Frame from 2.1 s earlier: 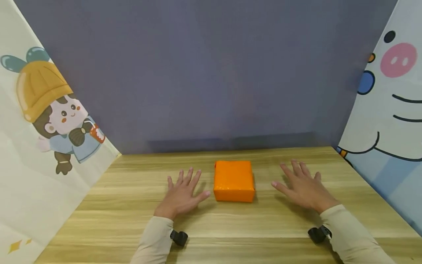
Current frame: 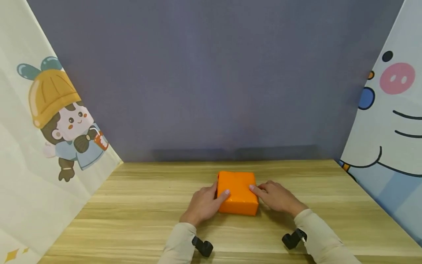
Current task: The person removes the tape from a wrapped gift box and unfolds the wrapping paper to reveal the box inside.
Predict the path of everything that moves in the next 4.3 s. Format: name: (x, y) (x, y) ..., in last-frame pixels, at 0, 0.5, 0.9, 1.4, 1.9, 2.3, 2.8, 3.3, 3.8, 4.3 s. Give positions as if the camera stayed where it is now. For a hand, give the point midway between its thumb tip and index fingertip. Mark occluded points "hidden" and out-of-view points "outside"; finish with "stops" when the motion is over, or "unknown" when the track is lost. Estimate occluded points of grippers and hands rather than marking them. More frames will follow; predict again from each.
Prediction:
orange wrapped gift box: (237, 192) (238, 192) (238, 193) (240, 193) (242, 193) (242, 192) (243, 190) (243, 187) stops
right hand: (256, 190) (255, 193) (255, 193) (256, 193) (258, 192) (260, 191) (260, 190) (260, 188) (261, 187) (263, 184)

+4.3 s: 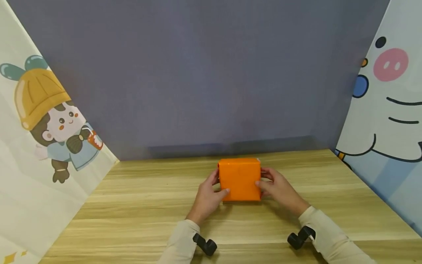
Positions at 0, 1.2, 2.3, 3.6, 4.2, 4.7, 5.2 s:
orange wrapped gift box: (240, 180) (243, 176) (247, 174) (248, 173) (248, 171) (251, 180) (251, 185)
left hand: (227, 179) (227, 179) (231, 176) (235, 177) (235, 179) (230, 177) (235, 183)
right hand: (260, 176) (266, 167) (269, 164) (274, 160) (269, 164) (269, 169) (266, 174)

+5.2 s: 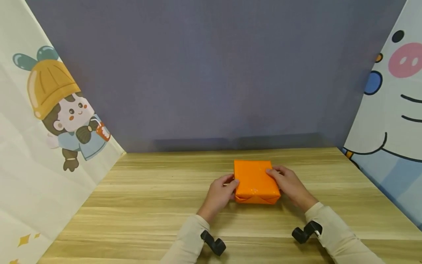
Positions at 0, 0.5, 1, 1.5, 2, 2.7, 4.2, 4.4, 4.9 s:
left hand: (239, 178) (241, 182) (241, 183) (240, 180) (238, 178) (237, 177) (243, 180) (246, 182) (247, 187)
right hand: (271, 170) (271, 171) (271, 170) (273, 174) (267, 180) (258, 190) stops

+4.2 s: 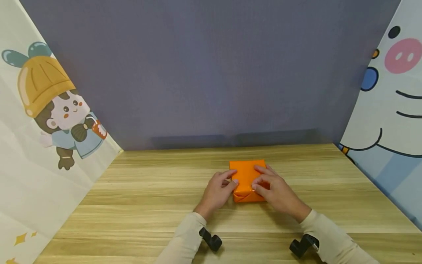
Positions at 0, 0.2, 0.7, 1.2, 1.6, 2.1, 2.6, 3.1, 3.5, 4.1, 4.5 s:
left hand: (240, 177) (243, 179) (244, 184) (243, 183) (242, 182) stops

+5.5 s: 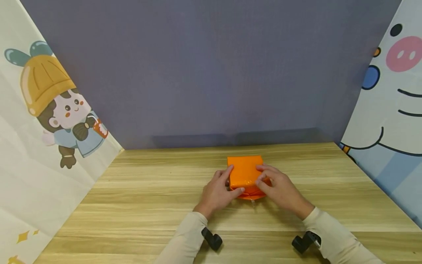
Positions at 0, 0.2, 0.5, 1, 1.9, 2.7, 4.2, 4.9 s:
orange wrapped gift box: (247, 176) (247, 176) (247, 177) (247, 177) (244, 182) (245, 184) stops
right hand: (260, 185) (261, 183) (263, 179) (260, 174) (256, 181) stops

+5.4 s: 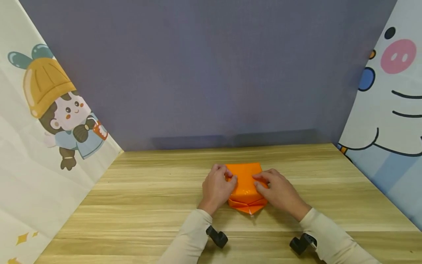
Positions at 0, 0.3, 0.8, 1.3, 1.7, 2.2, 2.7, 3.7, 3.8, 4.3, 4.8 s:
orange wrapped gift box: (246, 186) (246, 186) (245, 186) (246, 186) (246, 186) (245, 186) (246, 186) (246, 179) (246, 180) (247, 179) (249, 178)
left hand: (236, 179) (235, 179) (234, 180) (236, 178) (236, 179) (234, 178) (233, 177) (234, 170) stops
right hand: (257, 182) (257, 182) (255, 182) (254, 182) (255, 183) (254, 182) (255, 182) (255, 176) (255, 176) (256, 176) (259, 173)

